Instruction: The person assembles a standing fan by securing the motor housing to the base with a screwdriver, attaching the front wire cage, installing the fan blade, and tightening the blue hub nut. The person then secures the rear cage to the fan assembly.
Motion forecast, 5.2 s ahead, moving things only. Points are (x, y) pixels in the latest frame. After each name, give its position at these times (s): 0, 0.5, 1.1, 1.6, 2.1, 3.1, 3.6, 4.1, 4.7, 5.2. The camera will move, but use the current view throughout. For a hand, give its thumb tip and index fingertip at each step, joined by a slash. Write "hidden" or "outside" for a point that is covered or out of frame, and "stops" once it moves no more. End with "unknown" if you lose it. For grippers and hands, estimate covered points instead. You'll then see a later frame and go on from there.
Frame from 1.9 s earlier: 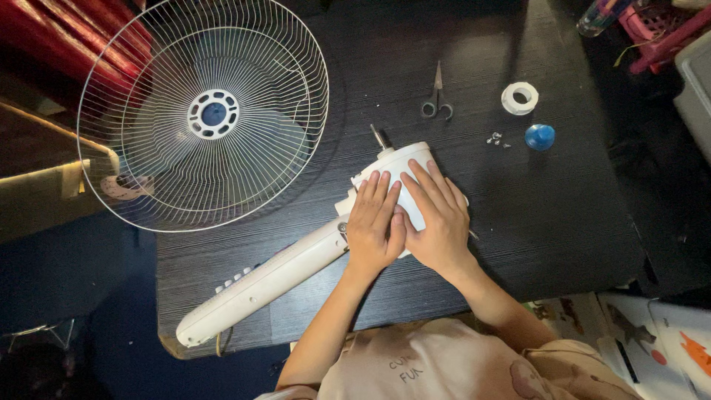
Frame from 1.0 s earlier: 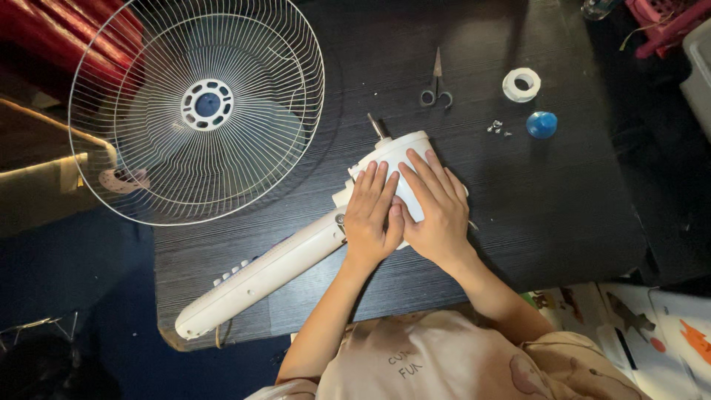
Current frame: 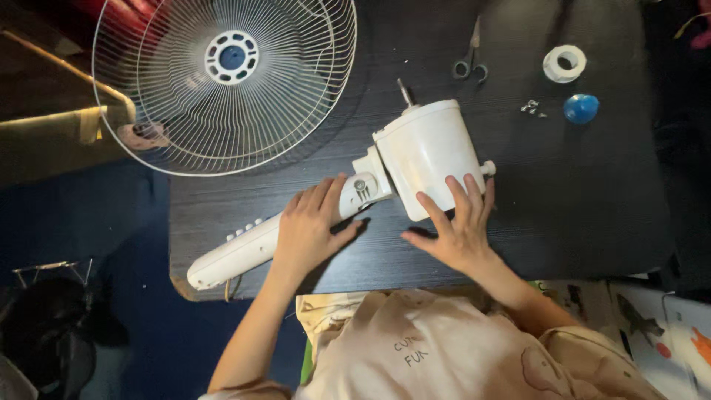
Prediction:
white fan motor housing with stand column: (367, 187) (362, 189) (369, 188) (375, 200) (377, 206) (386, 215) (351, 171) stops
black-handled screwdriver: (492, 199) (491, 193) (508, 150) (500, 139) (497, 179) (481, 242) (427, 181) (522, 202) (540, 107) (553, 104)
left hand: (361, 224)/(341, 172) (355, 204)/(351, 183) (362, 205)/(361, 200) (376, 227)/(370, 195) (383, 235)/(368, 190) (390, 249)/(379, 210) (362, 197)/(340, 171) (360, 202)/(338, 170) (364, 201)/(338, 168) (366, 201)/(331, 158)
right hand: (403, 233)/(418, 195) (481, 185)/(484, 172) (506, 166)/(512, 152) (473, 148)/(493, 122) (482, 174)/(492, 157) (480, 246)/(527, 236) (433, 180)/(460, 167) (505, 178)/(521, 176) (524, 107)/(534, 97) (533, 100)/(535, 94)

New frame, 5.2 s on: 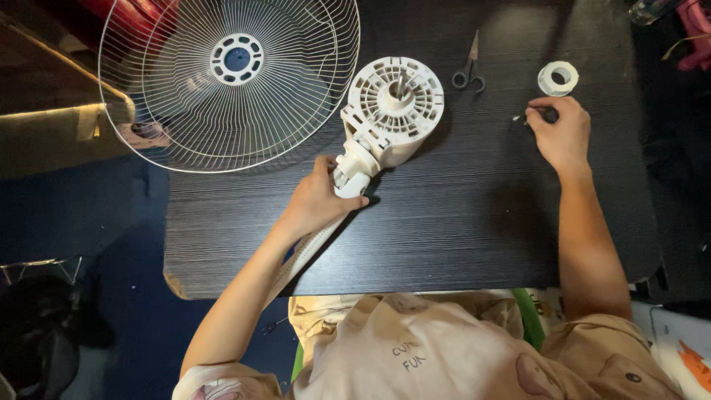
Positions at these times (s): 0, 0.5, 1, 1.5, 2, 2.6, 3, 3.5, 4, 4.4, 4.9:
black-handled screwdriver: (548, 114) (517, 167) (430, 244) (441, 244) (450, 238) (456, 235) stops
small metal nut: hidden (483, 167) (390, 232) (337, 167) hidden hidden hidden hidden hidden hidden hidden
left hand: (366, 201)/(334, 159) (372, 217)/(363, 190) (376, 241)/(380, 228) (333, 170)/(334, 163) (343, 181)/(341, 155) (354, 185)/(341, 188) (331, 160)/(338, 177) (337, 166)/(337, 149) (332, 154)/(336, 147) (328, 154)/(337, 176) (364, 218)/(336, 146)
right hand: (529, 111)/(531, 106) (491, 169)/(493, 163) (402, 238)/(392, 239) (414, 236)/(403, 233) (426, 229)/(414, 226) (433, 225)/(422, 224) (434, 224)/(423, 222) (437, 223)/(426, 220) stops

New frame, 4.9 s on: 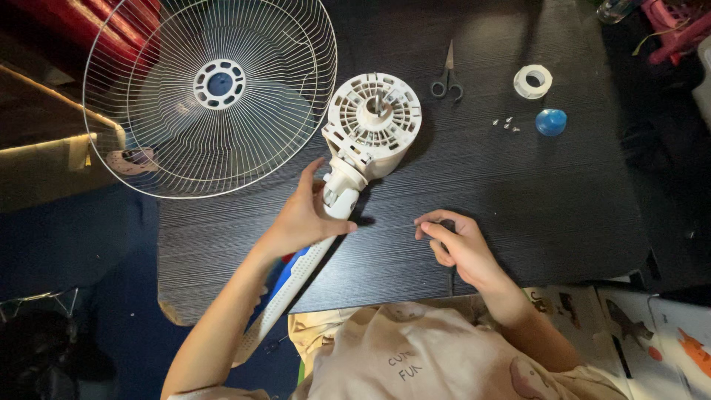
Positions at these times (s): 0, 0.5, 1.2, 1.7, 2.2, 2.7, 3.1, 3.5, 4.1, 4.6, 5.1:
black-handled screwdriver: (449, 234) (430, 237) (423, 223) (403, 222) (401, 226) (400, 230) (399, 229) (400, 235) (399, 230) (396, 228) (392, 228)
left hand: (353, 228)/(320, 158) (349, 217)/(331, 181) (350, 214)/(334, 182) (352, 215)/(335, 182) (353, 216)/(337, 186) stops
right hand: (428, 227)/(418, 225) (431, 225)/(422, 216) (447, 222)/(447, 209) (422, 236)/(429, 221) (416, 245)/(421, 224) (416, 251)/(416, 241) (413, 235)/(415, 244) (406, 254)/(418, 241) (407, 244)/(413, 232) (398, 244)/(405, 231) (393, 243)/(401, 229)

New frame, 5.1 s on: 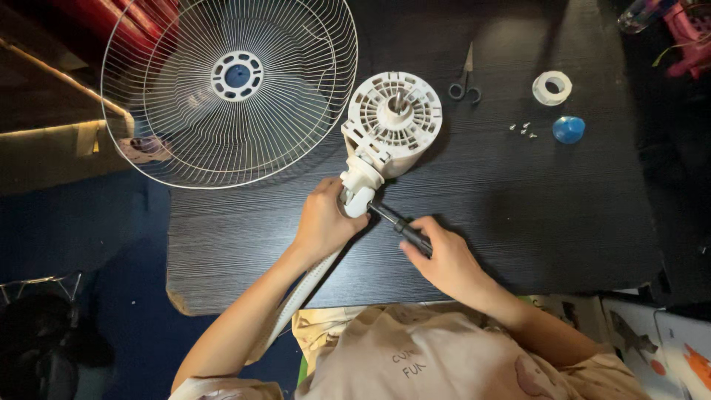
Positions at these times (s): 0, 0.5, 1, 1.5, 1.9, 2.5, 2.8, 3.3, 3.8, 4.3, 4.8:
right hand: (405, 242)/(413, 229) (405, 238)/(407, 231) (406, 225)/(397, 240) (406, 220)/(390, 237) (402, 230)/(397, 233) (405, 226)/(398, 232) (402, 233)/(404, 216) (405, 223)/(405, 216) (401, 230)/(404, 222) (397, 226)/(398, 219) (394, 227)/(391, 230)

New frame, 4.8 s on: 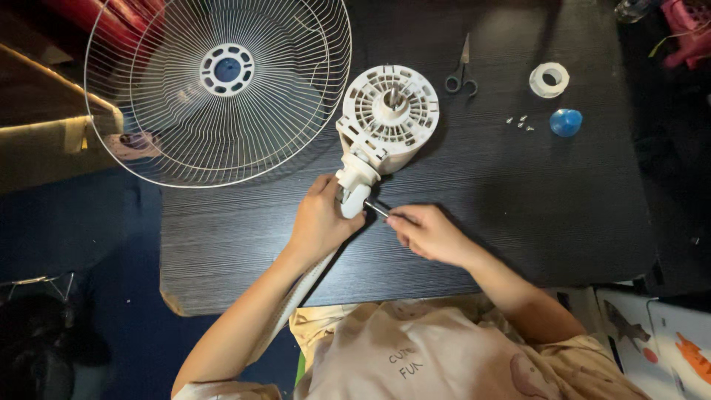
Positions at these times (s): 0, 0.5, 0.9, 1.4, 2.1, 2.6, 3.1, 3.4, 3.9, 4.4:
white fan motor housing with stand column: (354, 191) (354, 192) (356, 194) (358, 193) (351, 228) (348, 248) (352, 245) (351, 246) (351, 251) (352, 256)
black-handled screwdriver: (393, 218) (395, 220) (395, 224) (407, 220) (522, 219) (485, 222) (494, 224) (487, 229) stops
left hand: (362, 216)/(346, 180) (362, 216)/(348, 182) (362, 217)/(349, 184) (364, 219)/(348, 183) (343, 260)/(348, 223) (327, 280)/(349, 240) (370, 257)/(369, 244) (375, 253)/(362, 251) (377, 252)/(358, 256) (383, 254)/(377, 250)
right hand: (392, 223)/(389, 225) (390, 218)/(383, 231) (387, 229)/(383, 218) (404, 234)/(404, 221) (501, 220)/(500, 216) (459, 229)/(471, 211) (461, 234)/(478, 222) (451, 251)/(473, 226) stops

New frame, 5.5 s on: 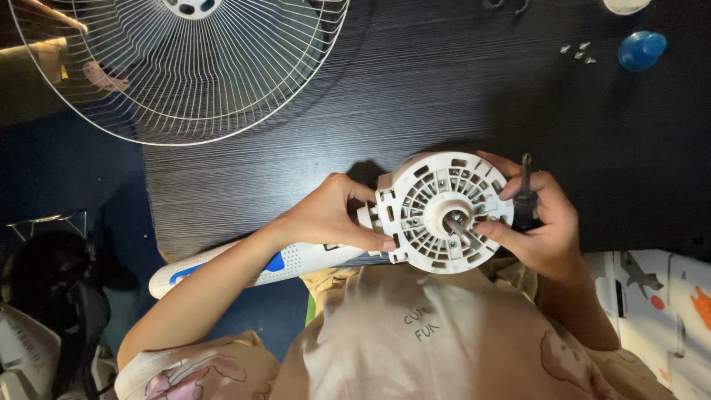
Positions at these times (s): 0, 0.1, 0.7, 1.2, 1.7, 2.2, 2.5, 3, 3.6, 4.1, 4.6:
black-handled screwdriver: (526, 201) (539, 197) (609, 56) (603, 159) (508, 254) (498, 258) (477, 265) (558, 225) (648, 302) (544, 274) (534, 289)
small silver screw: (590, 60) (590, 60) (589, 55) (546, 166) hidden hidden hidden (455, 237) stops
right hand: (479, 226)/(505, 195) (521, 208)/(530, 183) (588, 61)/(594, 68) (558, 165)/(557, 156) (479, 244)/(484, 233) (473, 247)/(480, 233) (465, 257)/(467, 240) (546, 248)/(563, 236) (656, 323)/(642, 292) (544, 278)/(551, 261) (522, 289)/(525, 274)

